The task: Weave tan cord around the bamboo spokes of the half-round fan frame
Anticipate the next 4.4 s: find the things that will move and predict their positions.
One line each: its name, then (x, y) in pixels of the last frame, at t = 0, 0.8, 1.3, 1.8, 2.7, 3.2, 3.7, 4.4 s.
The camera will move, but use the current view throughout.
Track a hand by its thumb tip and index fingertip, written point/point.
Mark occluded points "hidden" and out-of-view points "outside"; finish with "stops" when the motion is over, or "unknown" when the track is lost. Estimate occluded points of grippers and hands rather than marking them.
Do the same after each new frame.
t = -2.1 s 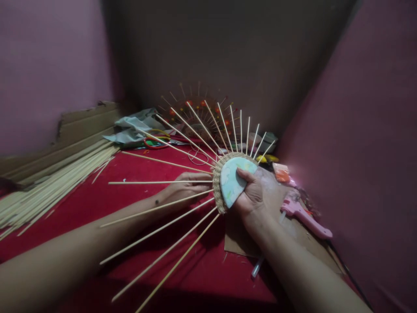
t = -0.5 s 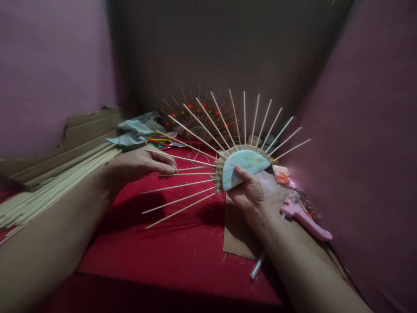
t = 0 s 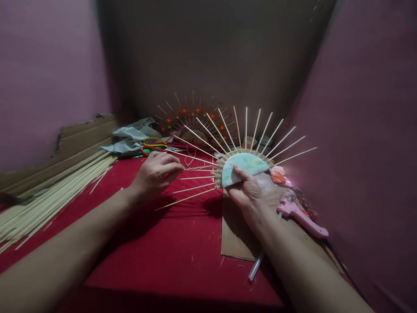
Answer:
half-round fan frame with bamboo spokes: (243, 163) (248, 160) (246, 158) (218, 176) (236, 166) (239, 167) (239, 166) (245, 162)
tan cord: (199, 169) (200, 175) (206, 176) (194, 187) (205, 181) (210, 186) (208, 181) (206, 174)
left hand: (183, 170)/(184, 172) (184, 174)/(185, 176) (187, 195)/(184, 203) (201, 194)/(206, 189) (193, 186)/(190, 191) (200, 198)/(195, 205) unknown
right hand: (233, 167)/(239, 161) (235, 166)/(239, 153) (241, 168)/(243, 154) (215, 186)/(211, 175) (232, 169)/(236, 162) (235, 167)/(235, 159) (235, 166)/(238, 159) (238, 164)/(242, 156)

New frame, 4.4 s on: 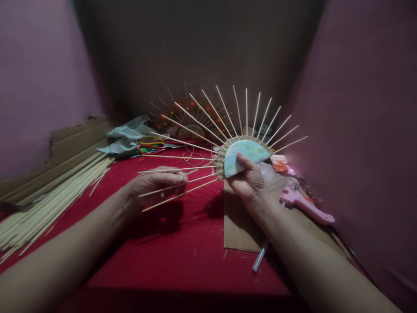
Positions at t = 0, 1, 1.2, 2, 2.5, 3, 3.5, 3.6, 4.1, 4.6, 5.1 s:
half-round fan frame with bamboo spokes: (242, 153) (248, 147) (247, 146) (244, 148) (242, 149) (239, 153) (231, 157) (232, 157) (238, 154) (237, 154) (241, 153)
tan cord: (202, 168) (203, 170) (203, 169) (206, 180) (206, 175) (208, 184) (200, 184) (200, 184) (196, 179) (196, 182) (204, 174)
left hand: (184, 181)/(185, 180) (178, 180)/(176, 188) (156, 162)/(158, 163) (203, 195)/(203, 188) (200, 193)/(212, 181) (208, 203)/(218, 201) (199, 204)/(212, 204) (198, 205)/(212, 204) (183, 188)/(190, 186) (184, 187)/(187, 187) (197, 199)/(201, 191)
right hand: (236, 155)/(239, 147) (241, 150)/(248, 140) (239, 150)/(245, 140) (232, 156)/(236, 143) (228, 157)/(233, 146) (229, 157)/(235, 152) (211, 176)/(210, 171) (208, 177)/(202, 174) (214, 171)/(211, 170) (213, 174)/(208, 172) (219, 168)/(216, 165)

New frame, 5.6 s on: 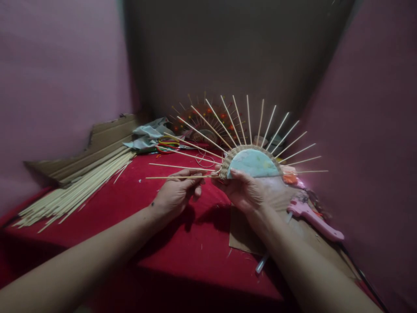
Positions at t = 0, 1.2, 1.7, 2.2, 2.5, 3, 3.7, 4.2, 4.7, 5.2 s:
half-round fan frame with bamboo spokes: (251, 160) (248, 161) (247, 162) (245, 163) (243, 162) (243, 163) (240, 163) (232, 166) stops
tan cord: (212, 176) (211, 182) (205, 181) (206, 187) (206, 187) (207, 186) (210, 185) (214, 187) (213, 183) (213, 178)
left hand: (204, 177)/(204, 173) (209, 186)/(208, 191) (197, 182)/(193, 186) (200, 184)/(195, 187) (199, 185)/(196, 188) (201, 188)/(198, 191) (207, 185)/(208, 184) (207, 191)/(213, 192) (201, 182)/(207, 183) (190, 172)/(194, 171)
right hand: (231, 172)/(228, 166) (224, 174)/(228, 174) (221, 179)/(221, 176) (220, 180)/(219, 178) (220, 179)/(219, 178) (209, 191)/(215, 184) (212, 187)/(218, 179) (214, 187)/(220, 178) (221, 189)/(227, 183) (226, 185)/(231, 179)

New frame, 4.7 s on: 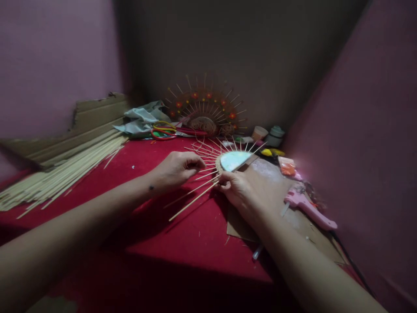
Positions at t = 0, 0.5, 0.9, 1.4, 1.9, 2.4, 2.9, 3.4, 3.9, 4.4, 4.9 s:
half-round fan frame with bamboo spokes: (231, 159) (233, 157) (230, 157) (227, 155) (226, 154) (225, 156) (225, 155) (256, 118) (239, 119) (210, 162) (209, 167)
tan cord: (212, 171) (211, 167) (215, 172) (215, 173) (216, 171) (216, 171) hidden hidden hidden (231, 169) (230, 173)
left hand: (199, 170)/(205, 171) (188, 159)/(192, 159) (209, 178)/(215, 178) (214, 174)/(214, 179) (215, 173)/(214, 176) (215, 172)/(217, 175) (210, 170)/(208, 175) (99, 92)/(123, 80) (194, 137)/(200, 127) (229, 166)/(235, 161) (232, 165)/(231, 169)
right hand: (219, 178)/(226, 172) (225, 174)/(231, 168) (220, 175)/(227, 168) (224, 169)/(227, 165) (221, 170)/(227, 166) (229, 173)/(226, 148) (217, 174)/(211, 166) (283, 121)/(281, 112) (282, 137)/(285, 135) (237, 169)/(239, 168) (235, 170)/(239, 172)

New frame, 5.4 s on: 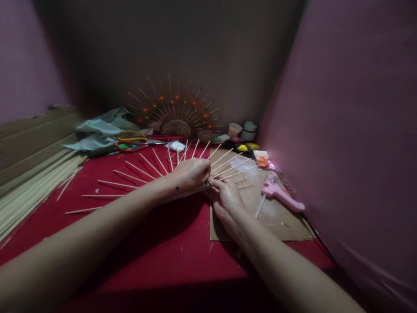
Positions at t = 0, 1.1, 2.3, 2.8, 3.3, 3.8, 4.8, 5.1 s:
half-round fan frame with bamboo spokes: (184, 180) (178, 182) (177, 184) (175, 184) (174, 184) (173, 186) (171, 185) (167, 186)
tan cord: (209, 180) (207, 177) (207, 179) (204, 178) (203, 181) (203, 182) (200, 188) (200, 190)
left hand: (206, 174)/(207, 176) (199, 171)/(208, 171) (205, 173)/(211, 172) (203, 171)/(209, 170) (202, 175)/(204, 179) (201, 178)/(203, 181) (199, 187)/(198, 187) (200, 191)/(197, 191)
right hand: (209, 179)/(217, 177) (206, 181)/(208, 180) (208, 183)/(210, 181) (208, 180)/(207, 182) (206, 182)/(208, 182) (206, 182)/(207, 182) (209, 189)/(209, 186) (262, 191)/(257, 179)

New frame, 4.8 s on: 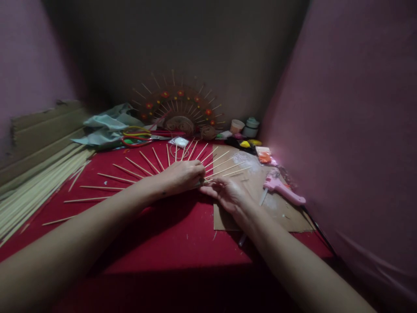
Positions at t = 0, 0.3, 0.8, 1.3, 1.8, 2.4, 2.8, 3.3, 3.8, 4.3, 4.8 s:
half-round fan frame with bamboo spokes: (176, 178) (172, 179) (168, 179) stops
pink hot glue gun: (280, 187) (275, 184) (287, 178) (242, 172) (237, 176) (235, 176) (235, 177) (236, 176) (237, 176) (253, 172) (277, 183)
right hand: (213, 182)/(212, 179) (263, 184)/(259, 173) (286, 188)/(286, 178) (236, 178)/(237, 192) (229, 182)/(230, 195) (227, 184)/(230, 197) (227, 183)/(232, 196) (228, 184)/(233, 197) (230, 184)/(234, 197) (244, 178)/(237, 175) (281, 190)/(284, 176)

